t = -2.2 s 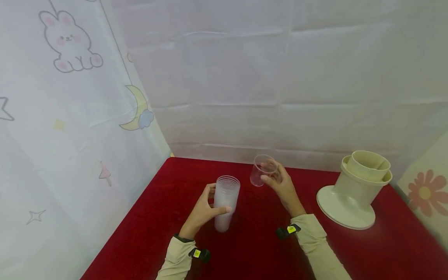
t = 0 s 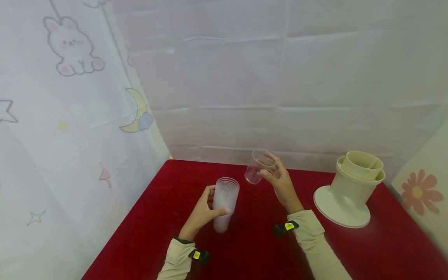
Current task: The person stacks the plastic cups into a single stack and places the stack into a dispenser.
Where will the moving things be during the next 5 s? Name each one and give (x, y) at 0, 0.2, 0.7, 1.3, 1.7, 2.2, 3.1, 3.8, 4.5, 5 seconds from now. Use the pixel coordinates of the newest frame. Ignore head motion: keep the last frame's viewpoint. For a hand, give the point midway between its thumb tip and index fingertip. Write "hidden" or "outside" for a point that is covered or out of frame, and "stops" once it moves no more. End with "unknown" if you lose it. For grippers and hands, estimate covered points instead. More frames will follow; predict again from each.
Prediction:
single clear plastic cup: (258, 166) (257, 167) (251, 164) (242, 166) (237, 167) (233, 173) (229, 185) hidden hidden hidden
right hand: (269, 163) (268, 162) (261, 161) (250, 163) (245, 165) (240, 173) (238, 186) (236, 203) stops

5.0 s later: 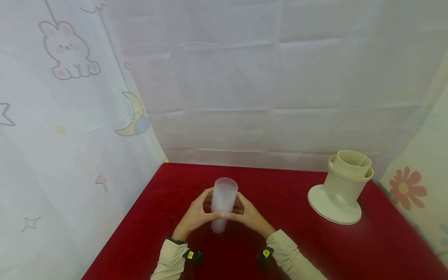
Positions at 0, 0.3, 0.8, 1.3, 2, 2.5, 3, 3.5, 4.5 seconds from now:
stack of translucent plastic cups: (223, 205) (226, 203) (231, 201) (239, 200) (247, 197) (252, 196) (257, 194) (263, 193) (279, 185)
left hand: (225, 202) (226, 200) (232, 199) (240, 197) (247, 194) (253, 192) (258, 190) (263, 188) (280, 181)
right hand: (231, 204) (234, 203) (240, 201) (248, 199) (256, 195) (261, 193) (267, 192) (272, 190) (289, 184)

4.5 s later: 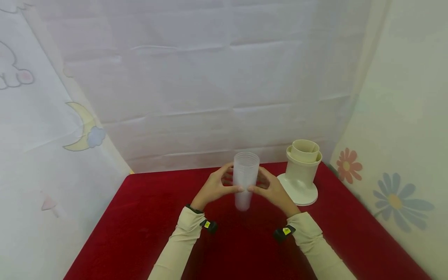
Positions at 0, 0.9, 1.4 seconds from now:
stack of translucent plastic cups: (245, 180) (254, 177) (260, 174)
left hand: (245, 177) (254, 173) (259, 170)
right hand: (254, 178) (263, 174) (269, 172)

